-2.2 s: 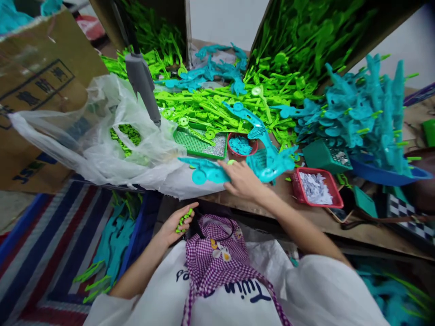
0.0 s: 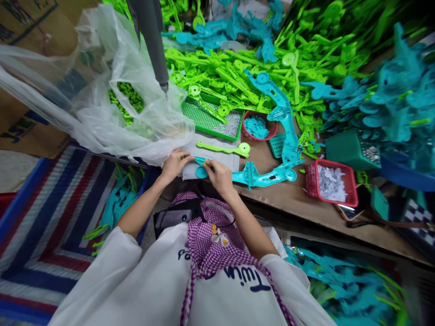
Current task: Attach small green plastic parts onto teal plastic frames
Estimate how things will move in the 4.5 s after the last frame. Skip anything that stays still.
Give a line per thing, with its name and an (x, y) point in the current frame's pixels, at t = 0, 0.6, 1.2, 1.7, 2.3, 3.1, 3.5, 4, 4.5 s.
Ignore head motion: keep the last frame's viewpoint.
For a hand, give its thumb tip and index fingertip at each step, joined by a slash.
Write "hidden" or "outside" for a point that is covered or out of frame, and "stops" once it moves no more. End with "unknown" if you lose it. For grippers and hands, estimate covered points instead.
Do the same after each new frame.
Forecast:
teal plastic frame: (249, 175) (245, 178) (246, 177) (246, 177) (235, 179) (237, 180) (237, 180) outside outside
handful of small green plastic pegs: hidden hidden (188, 181) (253, 155) hidden hidden hidden hidden hidden
left hand: (194, 158)/(193, 158) (182, 150)/(184, 152) (186, 167)/(190, 171) (264, 138)/(270, 142) (264, 186)/(262, 179) (263, 185)/(261, 178) (270, 183)/(267, 176) unknown
right hand: (204, 165)/(204, 166) (202, 162)/(202, 157) (184, 196)/(180, 191) (278, 173)/(267, 171) (296, 178)/(292, 176) (287, 176)/(281, 171) (265, 188)/(265, 174) outside outside

